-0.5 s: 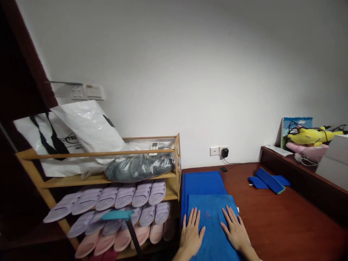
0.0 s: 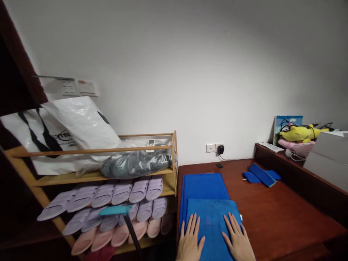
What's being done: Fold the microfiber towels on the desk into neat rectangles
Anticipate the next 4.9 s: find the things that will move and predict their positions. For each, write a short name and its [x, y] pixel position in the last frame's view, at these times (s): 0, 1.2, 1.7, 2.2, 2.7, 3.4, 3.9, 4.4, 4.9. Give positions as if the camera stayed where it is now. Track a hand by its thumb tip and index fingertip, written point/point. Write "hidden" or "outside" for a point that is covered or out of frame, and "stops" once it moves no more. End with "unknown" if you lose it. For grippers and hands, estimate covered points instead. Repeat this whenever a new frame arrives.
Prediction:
light blue microfiber towel with white tag: [213, 233] [214, 230] [214, 226] [210, 212] [206, 206] [205, 210] [206, 205] [207, 210] [206, 205]
left hand: [203, 236]/[201, 217] [193, 205]/[190, 205] [184, 189]/[182, 191] [185, 174]/[183, 175] [188, 170]/[187, 172] [201, 186]/[201, 179] [201, 196]/[200, 185] [203, 234]/[203, 213] [198, 238]/[201, 218]
right hand: [224, 234]/[225, 216] [239, 207]/[239, 206] [246, 191]/[244, 191] [239, 173]/[239, 179] [224, 173]/[224, 175] [203, 187]/[203, 181] [208, 193]/[212, 185] [210, 224]/[212, 208] [214, 234]/[216, 216]

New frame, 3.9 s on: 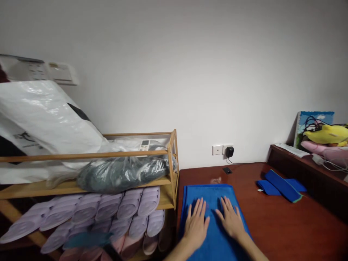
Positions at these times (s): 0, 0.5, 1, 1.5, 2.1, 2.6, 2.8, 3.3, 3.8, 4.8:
light blue microfiber towel with white tag: [213, 223] [215, 234] [214, 225] [211, 210] [205, 191] [205, 194] stops
blue microfiber towel with green trim: [283, 186] [283, 186] [283, 186] [283, 186] [283, 186] [283, 186] [283, 186] [283, 186] [283, 186] [274, 190]
narrow folded blue towel: [270, 188] [270, 188] [270, 188] [270, 188] [270, 188] [270, 188] [270, 188] [270, 188] [270, 188] [290, 201]
left hand: [207, 216]/[206, 200] outside/[212, 247] outside/[209, 252] outside/[210, 243] [203, 230]/[203, 214] [203, 238]/[203, 219] [202, 236]/[201, 218] [199, 229]/[198, 212] unknown
right hand: [217, 211]/[221, 198] outside/[223, 235] outside/[228, 246] outside/[225, 237] [215, 227]/[217, 211] [216, 236]/[219, 217] [231, 238]/[229, 221] [256, 193]/[257, 189] [253, 193]/[256, 193] [278, 201]/[285, 201]

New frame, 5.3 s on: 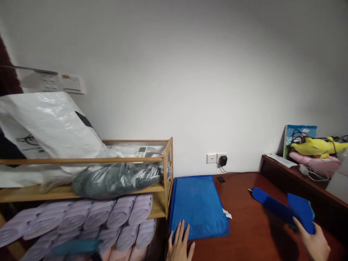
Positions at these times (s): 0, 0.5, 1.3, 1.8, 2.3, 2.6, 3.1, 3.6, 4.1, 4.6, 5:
blue microfiber towel with green trim: [302, 212] outside outside outside outside outside outside outside outside outside outside
left hand: [191, 242]/[189, 224] outside/[198, 243] outside outside outside outside outside outside outside outside outside
right hand: [295, 221]/[308, 224] outside outside/[253, 249] [217, 245]/[217, 223] outside outside outside outside outside outside outside

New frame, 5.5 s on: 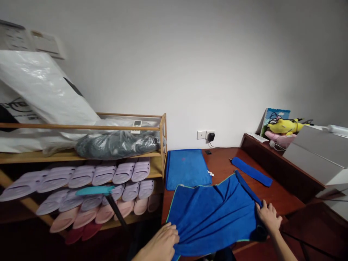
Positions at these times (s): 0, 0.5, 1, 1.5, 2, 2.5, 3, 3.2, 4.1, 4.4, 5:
blue microfiber towel with green trim: [215, 215] [213, 213] [214, 212] [212, 215] [213, 215] [211, 214] [211, 206] [212, 203] [207, 198] [209, 199] [209, 203]
left hand: [169, 252]/[178, 246] [180, 250]/[180, 241] [183, 210]/[188, 197] [173, 198]/[173, 193] [170, 202]/[168, 205] [166, 194]/[166, 198] [165, 176]/[165, 178] [165, 172]/[168, 172] [182, 179]/[182, 171] [182, 182]/[180, 173] [185, 194]/[186, 182]
right hand: [257, 202]/[263, 200] [247, 197]/[249, 191] [242, 194]/[244, 188] [250, 189]/[252, 187] [252, 190]/[252, 189] [254, 188]/[253, 186] [257, 178]/[256, 174] [252, 177]/[251, 173] [218, 174]/[219, 168] [228, 175]/[231, 171] [264, 219]/[261, 208]

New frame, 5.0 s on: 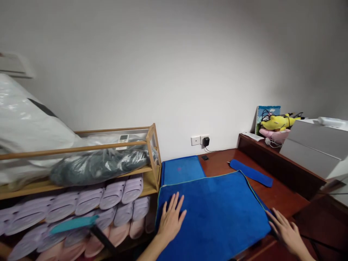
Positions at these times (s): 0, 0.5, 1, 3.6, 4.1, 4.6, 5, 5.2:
blue microfiber towel with green trim: [211, 216] [213, 220] [213, 217] [217, 211] [216, 213] [243, 218] [233, 206] [223, 204]
left hand: [183, 211]/[183, 197] outside/[182, 241] outside/[179, 245] [207, 178]/[205, 175] [209, 171]/[208, 169] [205, 163]/[204, 163] [182, 174]/[182, 169] [168, 176]/[168, 171]
right hand: [271, 225]/[266, 213] [240, 217]/[239, 205] [235, 212]/[237, 199] unknown

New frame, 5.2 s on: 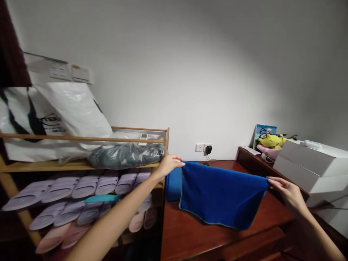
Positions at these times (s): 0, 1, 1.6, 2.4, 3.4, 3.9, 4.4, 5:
blue microfiber towel with green trim: [222, 194] [208, 219] [199, 207] [194, 201] [197, 207] [197, 208] [193, 199] [194, 202]
left hand: [186, 164]/[185, 163] [160, 192]/[155, 191] [171, 183]/[168, 185] [175, 187]/[181, 180] unknown
right hand: [270, 182]/[267, 178] [260, 188]/[263, 188] [226, 182]/[227, 186] [208, 182]/[207, 181] [201, 224]/[200, 211] [217, 217]/[218, 204] [211, 200]/[213, 191] [203, 190]/[207, 182]

